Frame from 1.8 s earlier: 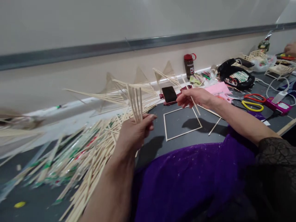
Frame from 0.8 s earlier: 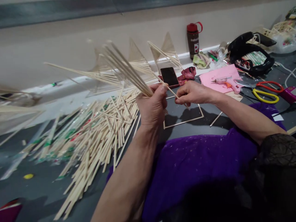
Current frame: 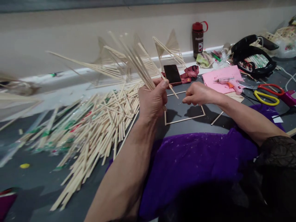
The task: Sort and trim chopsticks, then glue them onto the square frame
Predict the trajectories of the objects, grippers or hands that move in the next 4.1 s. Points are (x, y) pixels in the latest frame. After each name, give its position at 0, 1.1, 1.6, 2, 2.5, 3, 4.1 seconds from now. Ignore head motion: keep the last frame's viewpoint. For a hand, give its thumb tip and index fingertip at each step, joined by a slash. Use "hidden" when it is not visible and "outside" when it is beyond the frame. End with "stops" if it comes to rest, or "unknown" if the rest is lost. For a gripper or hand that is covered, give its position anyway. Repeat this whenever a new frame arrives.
bundle of wooden chopsticks: (143, 74) (167, 87) (168, 86) (173, 87) (173, 87) (174, 87) (187, 137)
wooden chopstick: (170, 87) (182, 93) (182, 92) (183, 93) (181, 93) (181, 93) (187, 84)
left hand: (172, 78)/(168, 86) (182, 85)/(183, 89) (183, 88)/(185, 89) (183, 91)/(187, 84) (183, 92)/(185, 81) (183, 92)/(187, 83) (186, 143)/(187, 135)
right hand: (183, 100)/(189, 103) (181, 96)/(181, 99) (182, 95)/(184, 102) (183, 94)/(182, 99) (183, 95)/(180, 98) (185, 96)/(181, 99) (186, 89)/(189, 90)

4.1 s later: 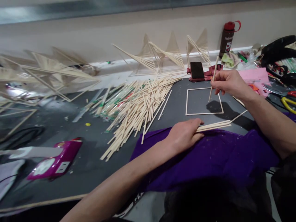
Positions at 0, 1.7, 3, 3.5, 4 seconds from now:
bundle of wooden chopsticks: (207, 128) (198, 138) stops
wooden chopstick: (213, 80) (226, 64) (221, 72) (216, 78) (209, 99)
wooden chopstick: hidden hidden (161, 63) (164, 66) (195, 87)
wooden chopstick: hidden hidden hidden (167, 73) (193, 102)
right hand: (211, 85)/(214, 86) (221, 73)/(225, 74) (218, 78)/(221, 79) (213, 84)/(217, 84) (210, 86)/(205, 89)

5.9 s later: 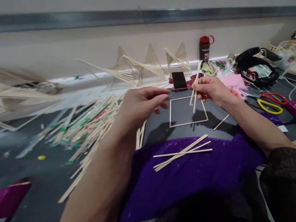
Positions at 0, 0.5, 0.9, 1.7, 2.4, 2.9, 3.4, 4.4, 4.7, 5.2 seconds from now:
wooden chopstick: (197, 88) (187, 102) (175, 97) (173, 100) (159, 95) (174, 99) (177, 101) (181, 100) (182, 102) (182, 102)
wooden chopstick: (195, 85) (186, 102) (173, 97) (170, 101) (154, 94) (170, 99) (174, 105) (159, 126) stops
left hand: (169, 95)/(170, 93) (188, 98)/(185, 98) (171, 89)/(166, 95) (172, 93)/(166, 98) (157, 88)/(151, 93) (170, 92)/(165, 96) (177, 94)/(172, 99) (118, 110)/(119, 110) (132, 110)/(127, 111) (148, 109)/(150, 109)
right hand: (187, 88)/(194, 90) (189, 106)/(193, 108) (187, 106)/(189, 109) (185, 110)/(186, 111) (187, 105)/(186, 106) (206, 78)/(204, 81) (183, 111)/(187, 111) (185, 111)/(185, 108) stops

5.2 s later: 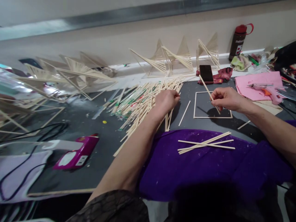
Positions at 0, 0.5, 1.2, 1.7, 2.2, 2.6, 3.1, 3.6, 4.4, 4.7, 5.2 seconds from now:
wooden chopstick: (210, 94) (210, 94) (210, 97) (209, 96) (213, 84) (208, 86) (207, 100) (227, 77) (209, 96) stops
wooden chopstick: hidden hidden (181, 85) (183, 82) (185, 78) (204, 102) (208, 103) (222, 83) (208, 96) stops
left hand: (176, 97)/(177, 97) (177, 91)/(175, 90) (181, 83)/(180, 82) unknown
right hand: (212, 105)/(213, 102) (212, 105)/(213, 102) (212, 105)/(212, 103) (212, 105)/(212, 103) (213, 97)/(216, 97) (211, 98)/(213, 98) (207, 100)/(201, 100) (218, 75)/(219, 82) (208, 103)/(213, 110) (210, 105)/(215, 111) (209, 104)/(212, 110)

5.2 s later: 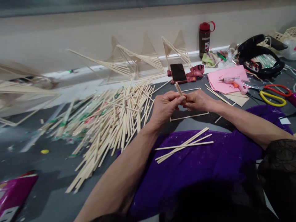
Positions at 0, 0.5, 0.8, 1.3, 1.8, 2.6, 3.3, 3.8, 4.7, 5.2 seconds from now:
wooden chopstick: (182, 96) (186, 95) (186, 94) (190, 96) (190, 98) (192, 90) (191, 93) (189, 96) (202, 86) (205, 90)
wooden chopstick: (158, 119) (158, 119) (158, 119) (158, 119) (158, 119) (158, 119) (173, 110) (188, 102) (174, 73) (179, 70)
wooden chopstick: (181, 97) (184, 95) (185, 94) (189, 96) (189, 98) (191, 90) (190, 93) (189, 96) (169, 71) (178, 68)
left hand: (185, 98)/(186, 102) (188, 96)/(185, 98) (189, 95)/(187, 97) (192, 97)/(192, 97) (193, 97)/(192, 98) (158, 104)/(156, 107) unknown
right hand: (184, 105)/(189, 110) (184, 104)/(188, 109) (189, 100)/(189, 102) (189, 81)/(187, 85) (189, 85)/(187, 87) (189, 76)/(194, 79) (188, 75)/(193, 79) (183, 80)/(187, 84) (195, 82)/(203, 86) (200, 87)/(206, 90)

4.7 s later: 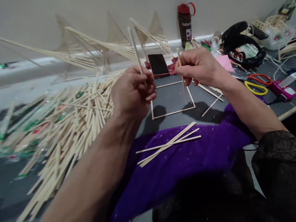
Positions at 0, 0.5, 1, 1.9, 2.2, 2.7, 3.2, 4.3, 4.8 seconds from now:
wooden chopstick: (182, 76) (187, 81) (188, 84) (187, 86) (179, 85) (153, 59) (156, 55) (159, 58) (160, 64)
wooden chopstick: (138, 57) (151, 56) (155, 63) (170, 74) (161, 66) (135, 57) (140, 54) (149, 62) (143, 62)
wooden chopstick: (137, 57) (151, 55) (155, 63) (170, 75) (159, 67) (133, 60) (140, 57) (148, 65) (143, 65)
pink hot glue gun: (228, 72) (228, 72) (228, 72) (228, 72) (228, 72) (228, 72) (228, 72) (223, 70) (217, 50)
left hand: (153, 79)/(148, 76) (183, 69)/(183, 71) (183, 76)/(182, 75) (189, 89)/(186, 90) (182, 84)/(181, 83) (171, 69)/(167, 62) (176, 69)/(173, 72) (180, 75)/(176, 76) (175, 73)/(172, 76)
right hand: (174, 71)/(184, 76) (181, 78)/(189, 81) (182, 79)/(189, 83) (193, 58)/(197, 60) (190, 60)/(193, 63) (174, 75)/(179, 79) (231, 62)/(228, 66) (226, 75)/(229, 81) (221, 65)/(222, 62)

